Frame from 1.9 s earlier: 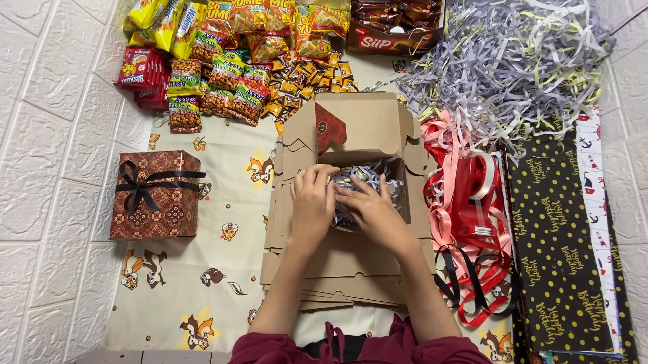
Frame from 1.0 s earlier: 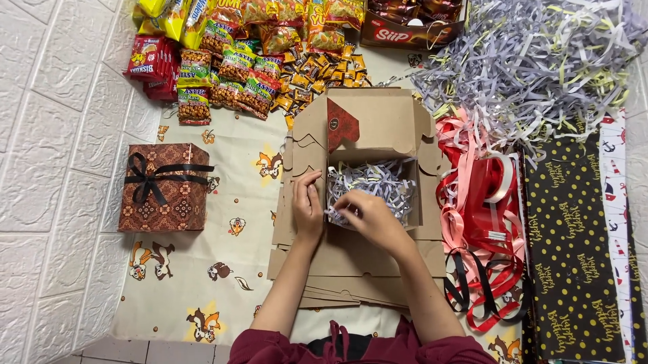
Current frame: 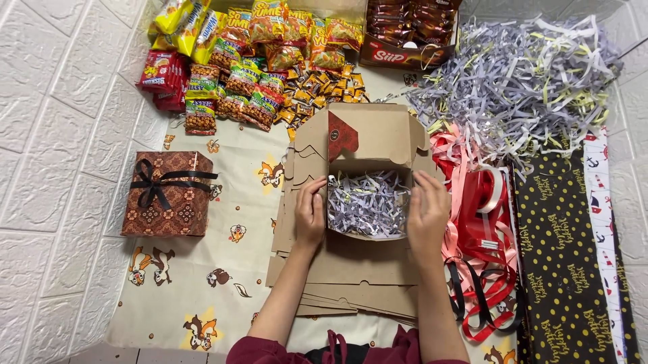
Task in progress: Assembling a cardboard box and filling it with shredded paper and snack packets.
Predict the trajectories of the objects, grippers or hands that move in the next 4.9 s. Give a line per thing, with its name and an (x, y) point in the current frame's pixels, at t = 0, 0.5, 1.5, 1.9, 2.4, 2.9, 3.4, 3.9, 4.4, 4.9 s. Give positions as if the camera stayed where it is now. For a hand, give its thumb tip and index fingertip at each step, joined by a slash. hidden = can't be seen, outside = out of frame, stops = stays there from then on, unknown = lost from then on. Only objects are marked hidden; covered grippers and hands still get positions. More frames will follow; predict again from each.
yellow Walens Choco Soes packet: (173, 14) (173, 14) (173, 14) (173, 14) (185, 6) (350, 185) (378, 197) (378, 201) (370, 184) (377, 173)
left hand: (317, 194)/(327, 183) (329, 201)/(331, 182) (281, 151)/(295, 161) (289, 152)/(302, 161) (288, 149)/(302, 158) (272, 149)/(290, 151) (369, 206)/(347, 174) (375, 219)/(360, 182) (338, 178)/(341, 181) (338, 179)/(336, 173)
right hand: (415, 191)/(413, 176) (401, 207)/(413, 186) (264, 100)/(251, 93) (165, 30)/(162, 17) (190, 20)/(198, 20) (413, 194)/(379, 198) (407, 237)/(402, 239) (409, 183)/(407, 183) (409, 193)/(423, 168) (402, 199)/(435, 170)

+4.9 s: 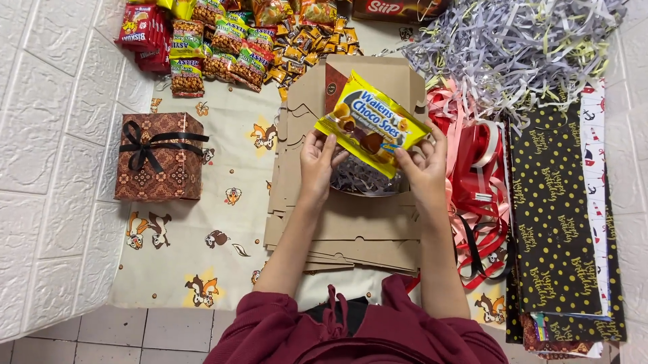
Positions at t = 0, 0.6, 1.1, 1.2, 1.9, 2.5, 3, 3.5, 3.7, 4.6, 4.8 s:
yellow Walens Choco Soes packet: (372, 124) (368, 151) stops
left hand: (332, 133)/(331, 128) (302, 141)/(304, 134) (332, 152)/(319, 132) (333, 152)/(319, 132) (329, 155)/(324, 128) (327, 154)/(324, 128) (327, 155)/(323, 128) (326, 155)/(324, 128) (326, 155)/(324, 129) (323, 155)/(323, 131) (318, 159)/(327, 142)
right hand: (397, 150)/(431, 120) (396, 159)/(420, 125) (383, 164)/(384, 141) (370, 167)/(365, 149) (336, 170)/(329, 146) (334, 171)/(330, 147) (391, 161)/(378, 144) (347, 178)/(333, 162) (343, 180)/(330, 164) (357, 172)/(345, 156) (395, 159)/(388, 143)

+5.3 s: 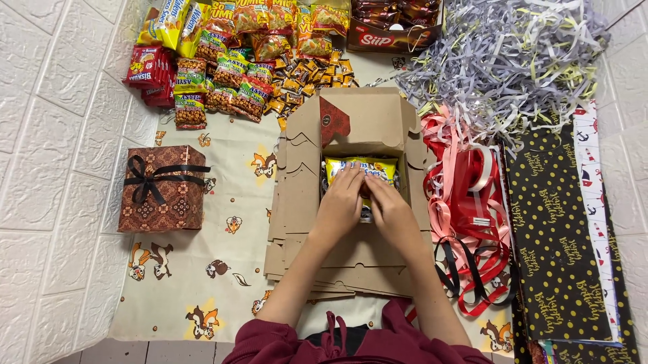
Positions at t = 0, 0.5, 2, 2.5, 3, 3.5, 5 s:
orange-yellow Yumie snack packet: (253, 14) (253, 14) (253, 14) (253, 14) (253, 14) (253, 14) (343, 94)
left hand: (357, 193)/(364, 173) (354, 195)/(357, 173) (354, 197)/(357, 174) (333, 180)/(344, 166) (293, 164)/(300, 156) (290, 170)/(292, 159) (297, 166)/(302, 157)
right hand: (373, 198)/(364, 179) (370, 199)/(363, 180) (370, 199)/(363, 182) (368, 192)/(363, 178) (365, 174)/(356, 163) (285, 16)/(279, 8) (376, 119)/(376, 108)

